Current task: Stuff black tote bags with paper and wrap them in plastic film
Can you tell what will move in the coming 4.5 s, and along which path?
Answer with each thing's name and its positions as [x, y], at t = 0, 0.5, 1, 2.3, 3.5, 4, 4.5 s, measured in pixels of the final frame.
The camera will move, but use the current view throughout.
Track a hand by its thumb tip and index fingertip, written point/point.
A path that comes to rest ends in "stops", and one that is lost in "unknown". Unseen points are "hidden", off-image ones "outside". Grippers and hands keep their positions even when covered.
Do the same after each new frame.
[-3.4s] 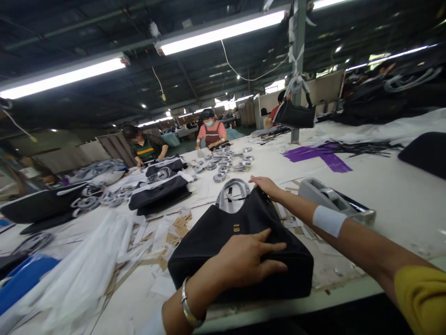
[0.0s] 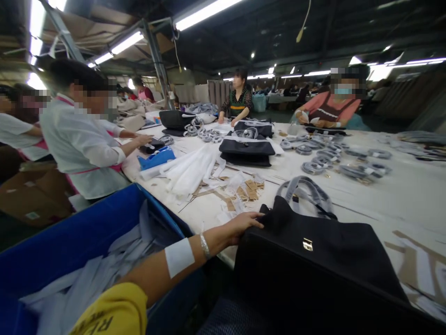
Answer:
black tote bag: [314, 270] [328, 278] [338, 273] [340, 244] [323, 247] [323, 243] [308, 235]
left hand: [264, 229]/[269, 219] [289, 271]/[279, 244] [283, 254]/[268, 251] [286, 267]/[289, 238] [261, 225]/[257, 220] [275, 197]/[265, 201] [270, 206]/[265, 206]

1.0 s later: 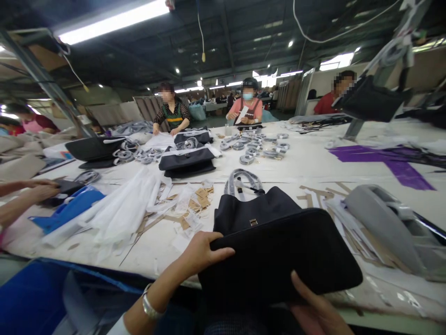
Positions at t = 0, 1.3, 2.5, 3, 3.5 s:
black tote bag: [272, 240] [260, 219] [259, 224] [259, 221] [251, 218]
left hand: [232, 249]/[223, 253] [229, 264]/[226, 235] [207, 233]/[207, 227] [214, 200]/[211, 206] [218, 207]/[216, 208]
right hand: [293, 268]/[279, 254] [284, 250]/[257, 229] [324, 219]/[307, 219] [277, 193]/[275, 206] [272, 190]/[269, 199]

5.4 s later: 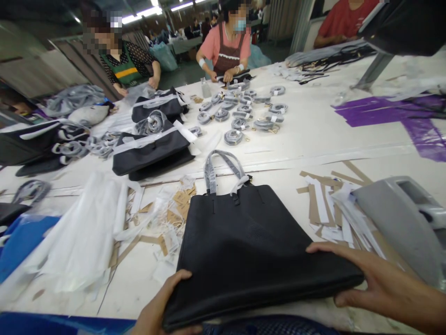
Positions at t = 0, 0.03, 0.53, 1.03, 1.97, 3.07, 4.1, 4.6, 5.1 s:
black tote bag: [247, 251] [247, 251] [249, 247] [254, 250] [236, 243] [236, 232] [259, 259] [254, 262] [256, 259]
right hand: [335, 291]/[312, 248] [332, 287]/[311, 247] [316, 275]/[303, 242] [300, 238]/[303, 217] [145, 254]/[143, 245] [102, 196]/[117, 196] [292, 235]/[287, 235] [310, 252]/[303, 224] [310, 250]/[308, 229]

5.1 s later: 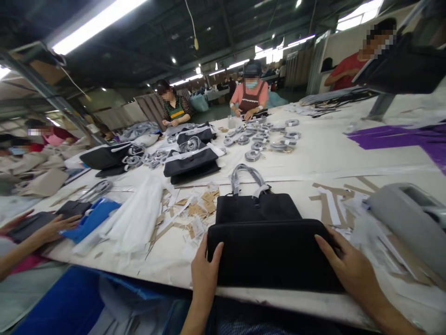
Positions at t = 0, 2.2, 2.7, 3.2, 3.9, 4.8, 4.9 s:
black tote bag: [268, 242] [234, 173] [270, 225] [271, 227] [276, 229] stops
translucent white wrapping strip: hidden outside hidden hidden [206, 227] stops
left hand: [218, 241]/[209, 230] [229, 187]/[233, 169] [261, 229]/[267, 219] [203, 248]/[202, 244] [193, 227]/[188, 225] [207, 228]/[202, 227] [206, 228]/[202, 223]
right hand: [317, 236]/[319, 227] [240, 173]/[234, 158] [250, 226]/[247, 210] [254, 234]/[248, 215] stops

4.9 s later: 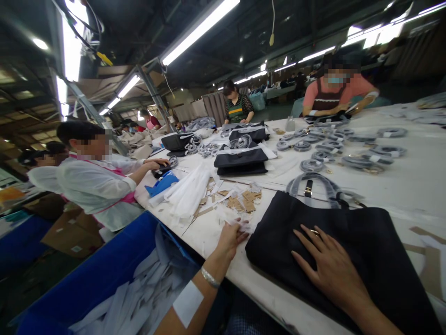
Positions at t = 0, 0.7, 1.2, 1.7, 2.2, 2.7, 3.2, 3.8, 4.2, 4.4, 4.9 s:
translucent white wrapping strip: [240, 223] [227, 222] [241, 226] [228, 216] [290, 236] [311, 243] [314, 241] [312, 239] [309, 242] [310, 242] [309, 237]
left hand: [243, 224]/[239, 217] [195, 213]/[204, 204] [234, 218]/[235, 215] [208, 202]/[215, 193] [314, 245]/[318, 231] [312, 246]/[318, 231] [310, 245]/[314, 231] [301, 236]/[308, 229] [282, 224]/[292, 216] [279, 223]/[285, 212] [280, 223]/[287, 212]
right hand: [296, 252]/[295, 230] [296, 253]/[295, 231] [296, 253]/[295, 231] [297, 252]/[293, 231] [324, 261]/[308, 242] outside/[436, 311] outside [441, 277]/[434, 264] [356, 269]/[339, 242] [345, 268]/[333, 244] [329, 254]/[316, 243]

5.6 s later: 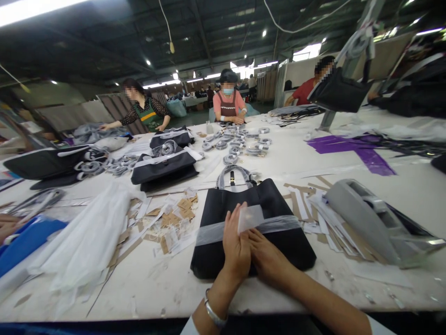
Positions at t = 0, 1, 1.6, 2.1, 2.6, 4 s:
translucent white wrapping strip: [247, 225] [252, 230] [251, 231] [248, 231] [243, 233] [240, 232]
right hand: [252, 256]/[231, 240] [270, 256]/[261, 246] [288, 228]/[283, 232] [301, 222]/[301, 230] [336, 225]/[334, 229] unknown

